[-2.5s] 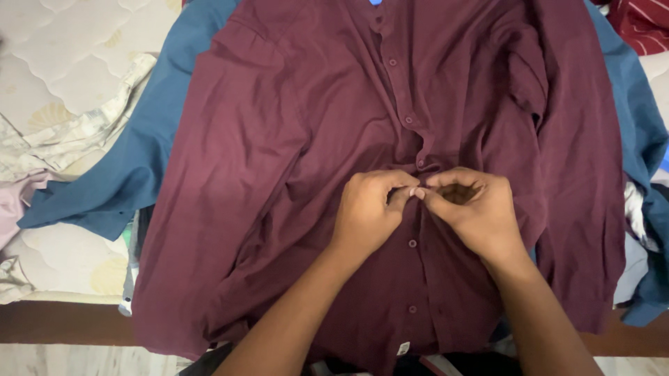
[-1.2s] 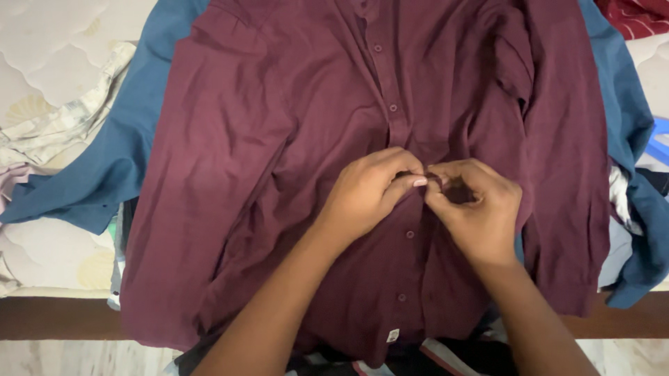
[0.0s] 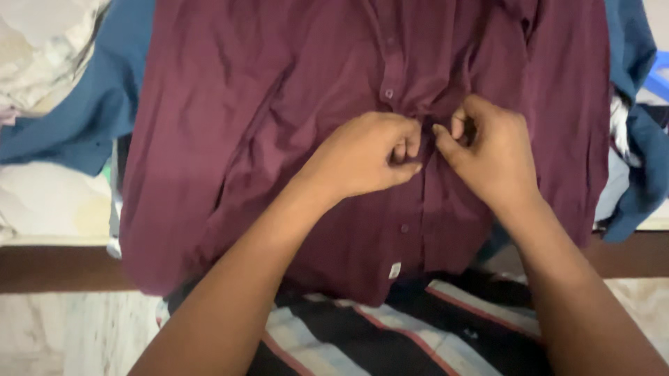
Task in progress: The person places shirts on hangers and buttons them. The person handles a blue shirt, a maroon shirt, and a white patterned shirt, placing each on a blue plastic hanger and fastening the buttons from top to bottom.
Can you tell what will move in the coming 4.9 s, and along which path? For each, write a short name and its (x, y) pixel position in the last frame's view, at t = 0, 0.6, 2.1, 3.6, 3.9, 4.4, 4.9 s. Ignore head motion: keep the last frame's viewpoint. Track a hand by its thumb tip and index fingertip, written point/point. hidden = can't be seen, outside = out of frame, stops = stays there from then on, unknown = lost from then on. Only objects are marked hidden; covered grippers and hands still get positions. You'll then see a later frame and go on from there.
maroon button-up shirt: (366, 94) (369, 75) (388, 93) (391, 108) (400, 109) (394, 111) (394, 112)
left hand: (413, 164)/(406, 143) (429, 154)/(419, 143) (424, 171)/(429, 161) (432, 181)/(454, 159) (433, 189)/(428, 180) (430, 178)/(435, 171) (432, 174)/(436, 168)
right hand: (433, 135)/(457, 131) (449, 151)/(459, 144) (444, 170)/(441, 160) (436, 180)/(446, 173) (440, 183)/(451, 170) (445, 183)/(450, 177) (444, 181)/(448, 179)

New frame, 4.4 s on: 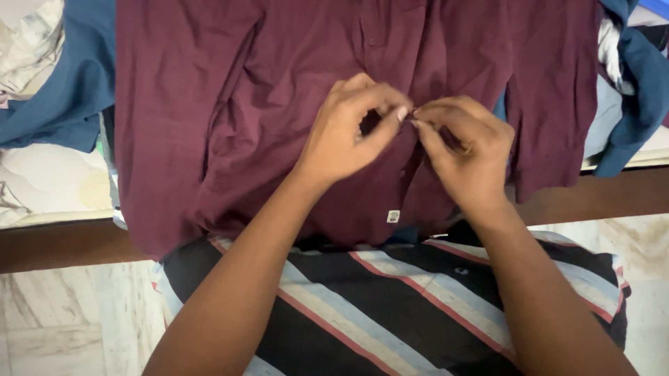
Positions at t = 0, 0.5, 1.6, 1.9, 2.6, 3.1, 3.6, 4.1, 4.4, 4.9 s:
maroon button-up shirt: (355, 52) (356, 54) (343, 62) (340, 63) (340, 61) stops
left hand: (402, 117)/(405, 109) (403, 114)/(407, 108) (393, 169)/(388, 158) (399, 159)/(391, 147) (396, 157)/(397, 145) (395, 152)/(391, 146) (398, 151)/(392, 142) (395, 147)/(399, 131) (401, 143)/(429, 111) (404, 156)/(401, 144)
right hand: (418, 122)/(421, 114) (417, 120)/(420, 116) (411, 166)/(435, 164) (436, 154)/(437, 142) (416, 146)/(430, 149) (416, 152)/(413, 142) (405, 158)/(406, 145) (410, 150)/(412, 138) (412, 151)/(416, 136) (416, 152)/(423, 142)

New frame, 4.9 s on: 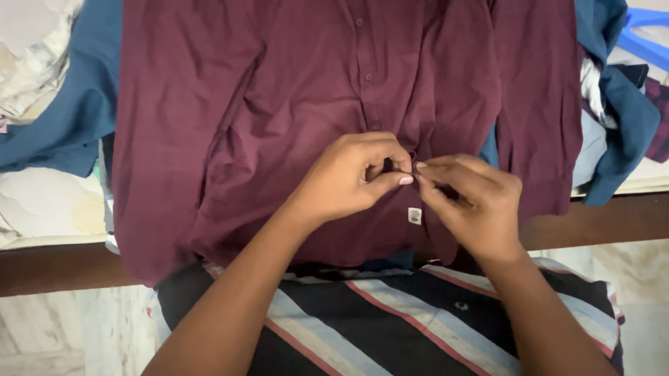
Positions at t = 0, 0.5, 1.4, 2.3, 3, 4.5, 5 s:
maroon button-up shirt: (350, 89) (346, 83) (304, 76) (305, 60) (320, 143) stops
white patterned shirt: (29, 78) (29, 78) (29, 78) (29, 78) (29, 78) outside outside
left hand: (407, 180)/(404, 169) (399, 164)/(407, 154) (202, 166)/(139, 97) (134, 64)/(74, 8) outside (329, 89)/(323, 39) (345, 77)/(327, 9)
right hand: (418, 177)/(425, 168) (422, 172)/(421, 163) (447, 175)/(434, 169) outside (268, 194)/(245, 115) (273, 153)/(253, 102) (267, 145)/(252, 93)

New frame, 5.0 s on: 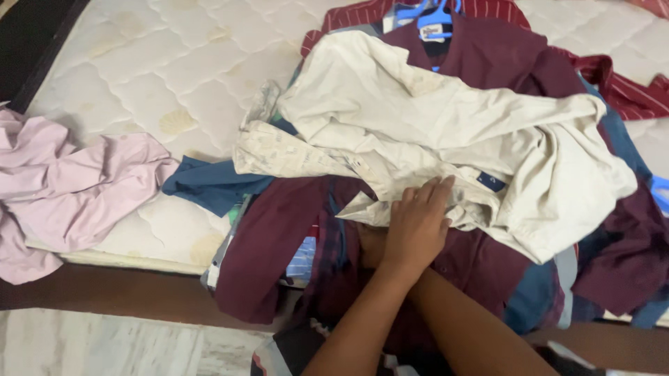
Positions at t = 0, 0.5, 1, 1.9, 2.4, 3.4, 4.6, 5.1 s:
white patterned shirt: (439, 141) (443, 142) (454, 149) (509, 197) outside outside outside (454, 311)
left hand: (450, 221)/(450, 178) (457, 217)/(461, 199) (454, 215)/(470, 201) (595, 327)/(656, 318) outside outside (304, 136)/(303, 139) (398, 211)/(389, 162)
right hand: (352, 249)/(356, 207) (354, 266)/(358, 220) (489, 212)/(460, 206) (575, 264)/(569, 224) outside outside outside (494, 258)/(514, 193)

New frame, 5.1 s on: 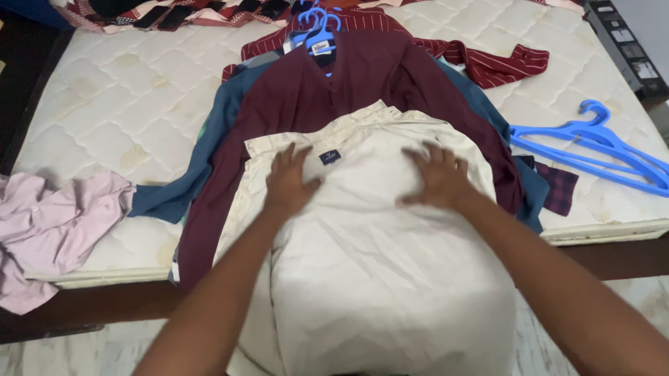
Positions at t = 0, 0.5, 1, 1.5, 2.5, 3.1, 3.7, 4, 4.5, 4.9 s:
white patterned shirt: (376, 251) (370, 242) (368, 244) (368, 239) (380, 229) (380, 229) (380, 229) (380, 229) (383, 248) (384, 238)
blue plastic hanger: (585, 138) (585, 138) (585, 138) (585, 138) (593, 126) (589, 126) (374, 132) (359, 139) (319, 167) (320, 154)
left hand: (320, 181)/(305, 143) (339, 208)/(307, 152) (339, 207)/(308, 149) (339, 207)/(308, 149) (336, 205)/(304, 148) (336, 206)/(305, 149) (330, 201)/(313, 164) (306, 204)/(313, 198) (252, 221)/(262, 219) (257, 206)/(268, 204)
right hand: (403, 204)/(412, 150) (397, 230)/(406, 173) (395, 227)/(405, 171) (395, 226)/(406, 171) (547, 150)/(552, 133) (554, 158)/(556, 143) (362, 200)/(349, 187) (347, 207)/(335, 196) (412, 125)/(425, 103) (422, 99)/(421, 101)

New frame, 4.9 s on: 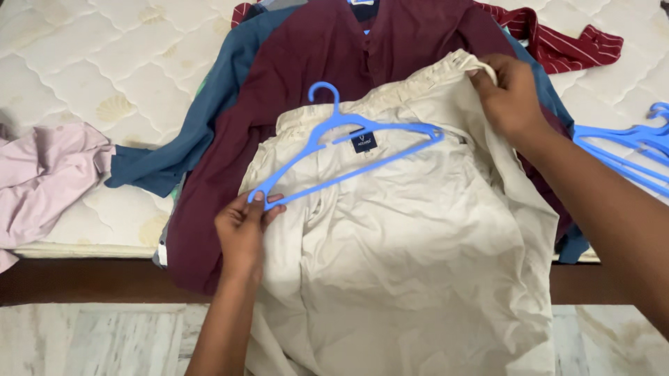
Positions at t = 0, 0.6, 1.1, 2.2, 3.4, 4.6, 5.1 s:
white patterned shirt: (397, 230) (399, 236) (397, 238) (410, 212) (418, 200) (421, 194) (408, 191)
blue plastic hanger: (345, 136) (370, 147) (362, 149) (387, 25) hidden (396, 105) (396, 105)
left hand: (261, 192)/(273, 189) (326, 158)/(330, 159) (281, 135)/(276, 133) (383, 339)/(374, 325) (337, 185)/(306, 157) (23, 225)/(27, 206) (233, 201)/(237, 177)
right hand: (470, 74)/(466, 76) (396, 173)/(391, 162) (403, 172)/(390, 161) (380, 116)/(379, 108) (330, 167)/(334, 167) (371, 203)/(372, 174) (477, 219)/(486, 201)

